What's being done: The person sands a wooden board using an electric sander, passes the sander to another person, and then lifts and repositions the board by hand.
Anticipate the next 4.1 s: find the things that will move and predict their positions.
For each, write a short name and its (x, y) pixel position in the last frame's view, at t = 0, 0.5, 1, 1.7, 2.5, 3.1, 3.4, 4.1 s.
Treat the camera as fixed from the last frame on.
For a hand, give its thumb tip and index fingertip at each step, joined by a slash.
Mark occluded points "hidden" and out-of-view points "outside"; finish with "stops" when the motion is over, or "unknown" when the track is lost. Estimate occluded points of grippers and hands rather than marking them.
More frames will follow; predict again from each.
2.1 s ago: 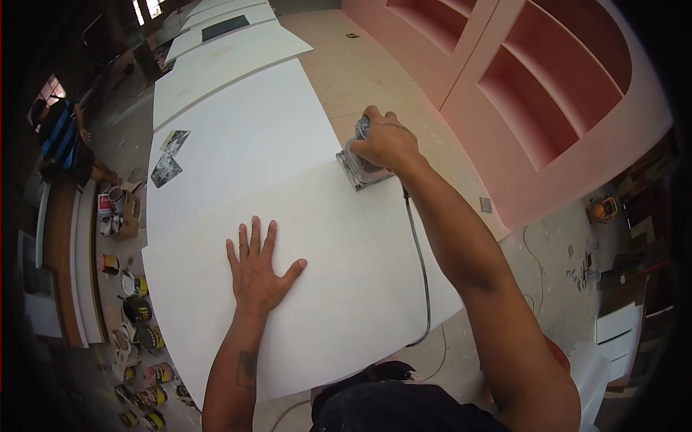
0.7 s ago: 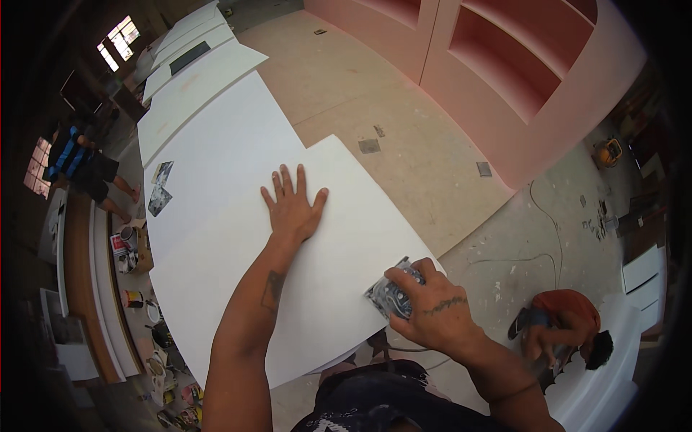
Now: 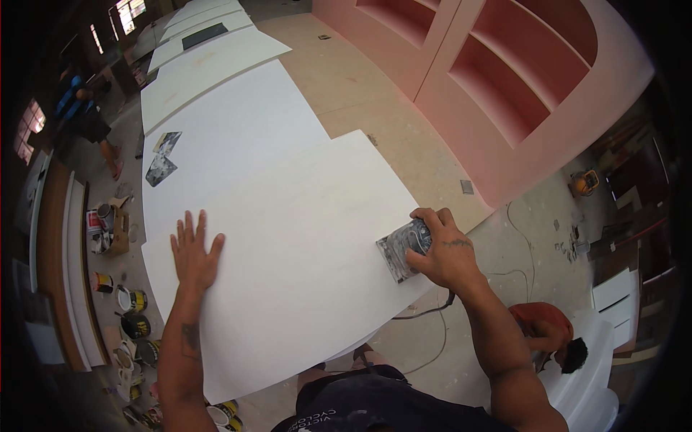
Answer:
gray corded electric sander: (405, 248) (355, 225) (365, 216) (199, 283) (336, 315) (391, 216) (355, 151) (230, 185)
right hand: (412, 254)/(417, 217) (360, 226)/(366, 189) (367, 211)/(377, 178) (200, 287)/(190, 249) (334, 332)/(334, 288) (394, 219)/(401, 183) (354, 145)/(357, 117) (223, 184)/(224, 152)

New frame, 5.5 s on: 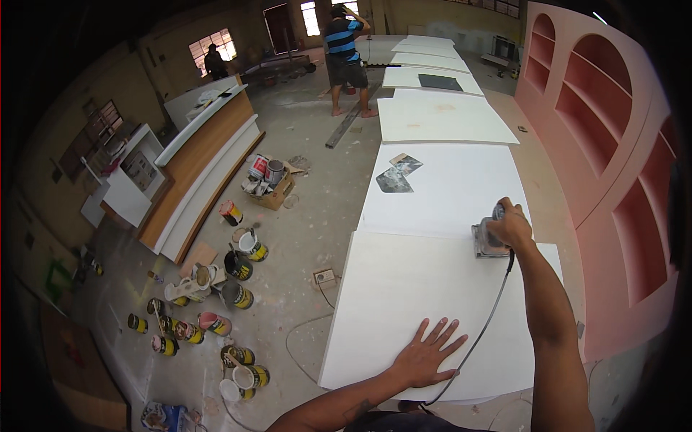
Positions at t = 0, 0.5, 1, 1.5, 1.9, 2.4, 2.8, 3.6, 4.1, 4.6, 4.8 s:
gray corded electric sander: (491, 234) (543, 251) (456, 238) (349, 251) (464, 247) (559, 308) (530, 367) (549, 325) (541, 268) (527, 329) (524, 347)
left hand: (457, 372)/(465, 335) (451, 374)/(459, 337) (456, 372)/(463, 335) (449, 369)/(462, 338) (448, 370)/(454, 333) (461, 352)/(466, 315) (526, 290)/(524, 259) (498, 352)/(509, 320) (494, 384)/(510, 354) (470, 282)/(472, 253) (470, 251)/(455, 230)
right hand: (490, 227)/(500, 207) (546, 241)/(556, 226) (456, 231)/(465, 208) (345, 249)/(350, 214) (461, 243)/(471, 218) (559, 305)/(572, 285) (523, 378)/(543, 353) (553, 328)/(568, 306) (544, 266)/(555, 246) (529, 336)/(543, 312) (526, 354)/(542, 330)

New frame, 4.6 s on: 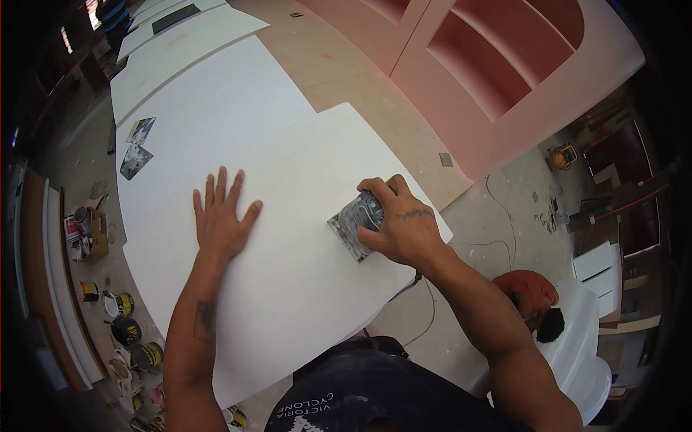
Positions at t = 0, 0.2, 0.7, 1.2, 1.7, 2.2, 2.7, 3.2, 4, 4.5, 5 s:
gray corded electric sander: (357, 222) (368, 245) (339, 257) (350, 155) (317, 164) (312, 152) (301, 145) (236, 173) (252, 148) (236, 166) (230, 183)
left hand: (256, 208)/(240, 176) (238, 174)/(213, 162) (240, 174)/(213, 167) (245, 174)/(218, 169) (239, 175)/(222, 171) (232, 177)/(224, 170) (193, 195)/(187, 189) (181, 203)/(177, 202) stops
right hand: (364, 230)/(366, 191) (376, 252)/(378, 213) (351, 265)/(347, 223) (355, 149)/(360, 117) (325, 163)/(322, 131) (316, 154)/(316, 121) (295, 139)/(301, 107) (231, 165)/(238, 129) (246, 144)/(258, 109) (233, 159)/(243, 121) (226, 176)/(234, 136)

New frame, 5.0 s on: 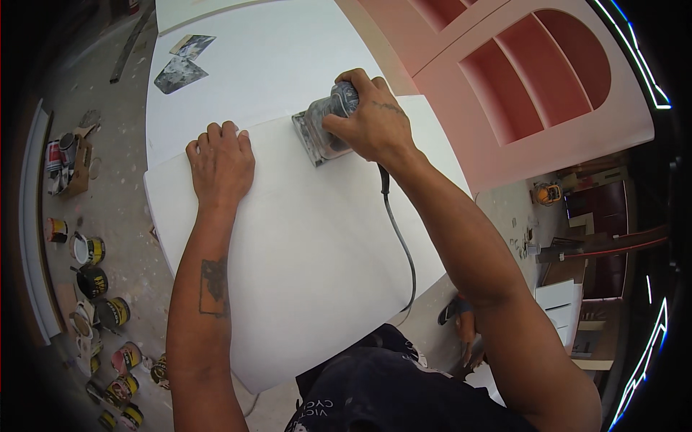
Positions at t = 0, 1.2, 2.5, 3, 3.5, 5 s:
gray corded electric sander: (327, 126) (252, 137) (407, 144) (434, 144) (431, 158) (392, 108)
right hand: (331, 117)/(345, 82) (240, 125)/(264, 82) (409, 131)/(424, 110) (441, 140)/(449, 118) (436, 164)/(440, 136) (396, 104)/(402, 77)

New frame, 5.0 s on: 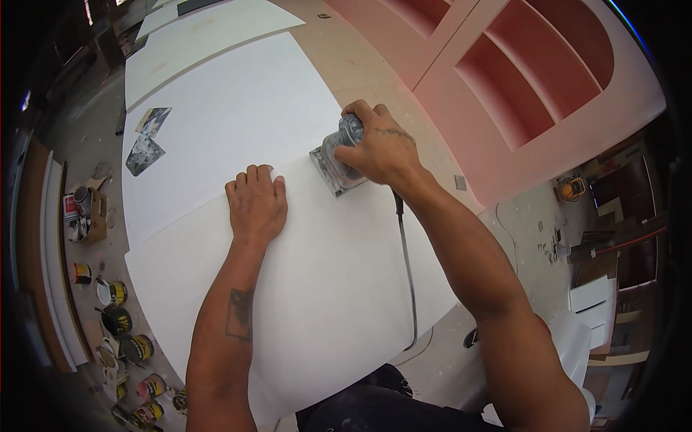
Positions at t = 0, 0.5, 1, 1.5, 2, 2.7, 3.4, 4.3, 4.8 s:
gray corded electric sander: (339, 158) (369, 156) (383, 167) (393, 190) (403, 189) (384, 200) (405, 222) (434, 291) (443, 280)
left hand: (279, 179)/(268, 171) (281, 179)/(270, 172) (289, 179)/(277, 171) (286, 179)/(275, 173) (281, 173)/(270, 166) (273, 176)/(262, 169) (274, 175)/(263, 168) (405, 181)/(389, 144) (385, 182)/(374, 149)
right hand: (341, 154)/(348, 117) (373, 156)/(381, 120) (390, 167)/(400, 135) (399, 192)/(410, 155) (407, 186)/(420, 153) (389, 202)/(399, 162) (416, 227)/(421, 188) (434, 314)/(438, 273) (443, 301)/(450, 261)

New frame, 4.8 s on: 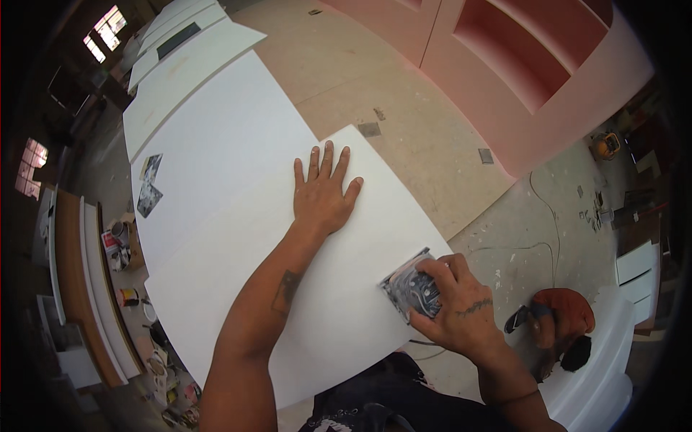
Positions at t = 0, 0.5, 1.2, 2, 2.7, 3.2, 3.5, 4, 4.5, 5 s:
gray corded electric sander: (412, 289) (402, 280) (375, 312) (330, 351) (326, 342) (339, 336) (328, 341) (314, 343) (308, 366) (297, 367)
left hand: (356, 182)/(340, 150) (218, 330)/(194, 313) (286, 405)/(272, 377) unknown
right hand: (413, 312)/(419, 268) (418, 286)/(411, 250) (381, 318)/(393, 273) (337, 361)/(348, 328) (342, 354)/(344, 322) (356, 350)/(355, 316) (344, 355)/(344, 321) (321, 351)/(323, 310) (311, 381)/(340, 347) (299, 384)/(333, 352)

